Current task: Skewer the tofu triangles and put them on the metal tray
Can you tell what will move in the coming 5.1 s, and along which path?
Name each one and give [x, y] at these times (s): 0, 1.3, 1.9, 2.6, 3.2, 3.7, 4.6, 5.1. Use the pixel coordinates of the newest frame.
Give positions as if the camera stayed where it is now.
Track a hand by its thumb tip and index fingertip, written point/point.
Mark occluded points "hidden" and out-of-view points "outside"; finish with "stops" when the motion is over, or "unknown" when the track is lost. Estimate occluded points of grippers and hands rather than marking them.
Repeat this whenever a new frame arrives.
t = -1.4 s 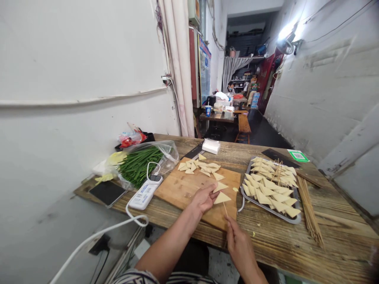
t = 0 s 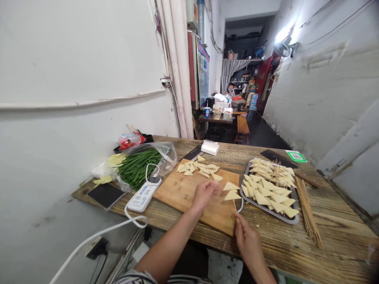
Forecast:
bamboo skewer: [235, 204] [241, 209] [227, 212] [226, 210] [226, 209] [224, 207] stops
tofu triangle: [232, 196] [239, 201] [224, 207] [224, 205] [223, 204] [221, 202] stops
tofu triangle: [230, 187] [236, 191] [219, 197] [219, 196] [219, 195] [218, 193] [220, 188] [218, 190]
tofu triangle: [217, 177] [220, 188] [212, 181] [213, 183] stops
left hand: [218, 184]/[219, 183] [222, 191]/[221, 184] [210, 180]/[210, 179] [212, 180]/[212, 180] [213, 180]/[213, 180] [214, 181]/[215, 181] [208, 176]/[214, 179] [212, 180]/[214, 182]
right hand: [238, 221]/[232, 214] [244, 228]/[239, 218] [236, 232]/[230, 223] [236, 229]/[229, 222] [234, 227]/[228, 220] [231, 225]/[225, 219] stops

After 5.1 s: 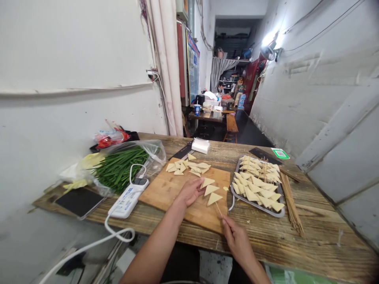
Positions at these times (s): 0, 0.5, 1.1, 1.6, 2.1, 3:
bamboo skewer: [216, 204] [215, 200] [215, 201] [214, 200] [214, 201] [276, 200]
tofu triangle: [214, 199] [213, 195] [212, 194] [212, 195] [212, 196] [269, 196]
tofu triangle: [210, 189] [210, 186] [210, 185] [209, 186] [209, 187] [261, 190]
tofu triangle: [207, 182] [207, 179] [206, 178] [206, 179] [206, 180] [255, 186]
right hand: [224, 222]/[218, 216] [222, 219]/[217, 212] [221, 218]/[216, 212] [221, 218]/[216, 212] [222, 218]/[216, 212] [293, 212]/[284, 205]

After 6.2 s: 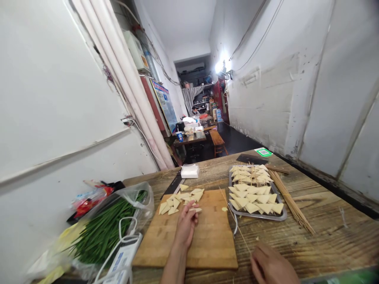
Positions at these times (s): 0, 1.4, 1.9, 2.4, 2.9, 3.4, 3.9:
bamboo skewer: [236, 223] [216, 229] [214, 229] [215, 229] [214, 229] stops
tofu triangle: [195, 210] [195, 210] [195, 210] [197, 211] [200, 212] [200, 210] [203, 211]
left hand: [197, 210]/[194, 201] [193, 208]/[195, 206] [193, 208]/[195, 206] [195, 208]/[197, 207] [198, 209]/[200, 208] [196, 207]/[200, 207] [200, 209]/[205, 208]
right hand: [252, 254]/[251, 263] [237, 257]/[226, 239] [237, 260]/[224, 242] [236, 260]/[223, 242] [235, 256]/[223, 240] [237, 255]/[225, 239] [236, 252]/[225, 238]

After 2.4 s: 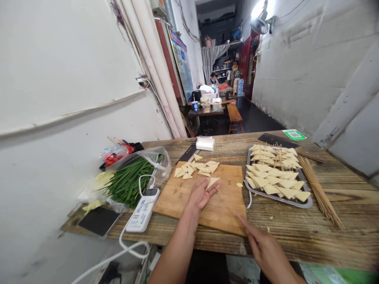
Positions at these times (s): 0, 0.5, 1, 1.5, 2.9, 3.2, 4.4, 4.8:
bamboo skewer: [230, 202] [229, 201] [229, 199] [230, 199] [235, 198] [237, 198] [237, 202] [238, 203]
tofu triangle: [212, 182] [215, 184] [216, 182] [218, 184] [229, 191] [231, 190] [232, 196] [233, 198]
tofu triangle: hidden hidden hidden hidden hidden [211, 172] [215, 182] [215, 179]
left hand: [210, 180]/[212, 179] [213, 180]/[215, 180] [212, 179]/[216, 180] [216, 181]/[220, 182] [205, 171]/[208, 167] [206, 168]/[208, 167] [216, 178]/[213, 176] [215, 177]/[216, 176]
right hand: [249, 233]/[237, 215] [249, 230]/[237, 213] [250, 229]/[239, 212] [250, 226]/[238, 211] [248, 218]/[241, 209] [251, 220]/[242, 209] [256, 227]/[247, 214] [259, 229]/[248, 215]

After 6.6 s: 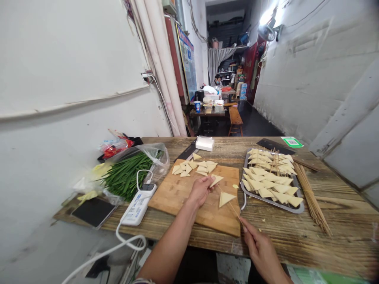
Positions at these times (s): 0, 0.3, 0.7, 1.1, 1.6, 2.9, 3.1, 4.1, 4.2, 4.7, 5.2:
bamboo skewer: [229, 204] [228, 204] [227, 202] [226, 201] [227, 202] [228, 197] [230, 198] [231, 199] [230, 199] [232, 195] [228, 192]
tofu triangle: [225, 198] [224, 197] [223, 195] [223, 194] [222, 195] [223, 188] [225, 190] [227, 190] [225, 190] [227, 186] [228, 182]
tofu triangle: [216, 180] [216, 180] [216, 181] [216, 180] [216, 180] [220, 178] [222, 180] [223, 180] [221, 180] [224, 175] [220, 172]
tofu triangle: hidden hidden hidden hidden hidden hidden hidden [205, 168] [210, 167] [210, 180] [210, 180]
left hand: [216, 178]/[216, 180] [217, 178]/[216, 180] [216, 178]/[216, 180] [215, 175]/[217, 177] [215, 176]/[217, 178] [203, 173]/[203, 168] [203, 175]/[198, 166] [208, 169]/[207, 167] [211, 170]/[211, 170] [211, 173]/[212, 171] [226, 179]/[228, 183]
right hand: [245, 230]/[238, 217] [242, 229]/[236, 216] [240, 227]/[235, 215] [239, 228]/[233, 214] [238, 229]/[233, 215] [237, 218]/[232, 208] [240, 221]/[235, 212] [241, 224]/[235, 212] [240, 224]/[234, 212] [240, 218]/[236, 208] [234, 213]/[230, 204]

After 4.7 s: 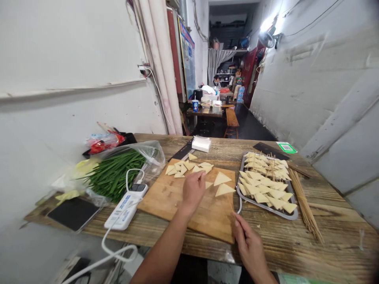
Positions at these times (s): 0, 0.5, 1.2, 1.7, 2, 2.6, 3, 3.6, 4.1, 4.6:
bamboo skewer: [228, 200] [224, 197] [223, 204] [233, 204] [235, 212] [228, 215] stops
tofu triangle: [224, 190] [224, 186] [220, 196] [229, 196] [230, 205] [226, 213] [226, 213] [226, 213] [226, 213] [225, 210]
tofu triangle: [221, 179] [217, 175] [217, 185] [225, 186] [226, 193] [221, 200] stops
tofu triangle: [208, 185] [208, 185] [208, 184] [207, 184] [213, 185] [212, 184] [212, 184] [212, 184] [214, 186] [215, 186]
left hand: [207, 176]/[208, 174] [223, 184]/[225, 187] [218, 179]/[222, 182] [210, 187]/[206, 184] [214, 187]/[212, 181] [212, 180]/[214, 180] [213, 180]/[213, 180] [212, 180]/[213, 180] [215, 181]/[216, 182] [216, 182]/[218, 183]
right hand: [236, 225]/[232, 214] [230, 219]/[226, 209] [230, 226]/[224, 215] [239, 225]/[235, 215] [243, 238]/[237, 225] [243, 246]/[235, 231] [242, 246]/[236, 232] [242, 246]/[235, 231] [241, 244]/[234, 231] [238, 242]/[232, 229]

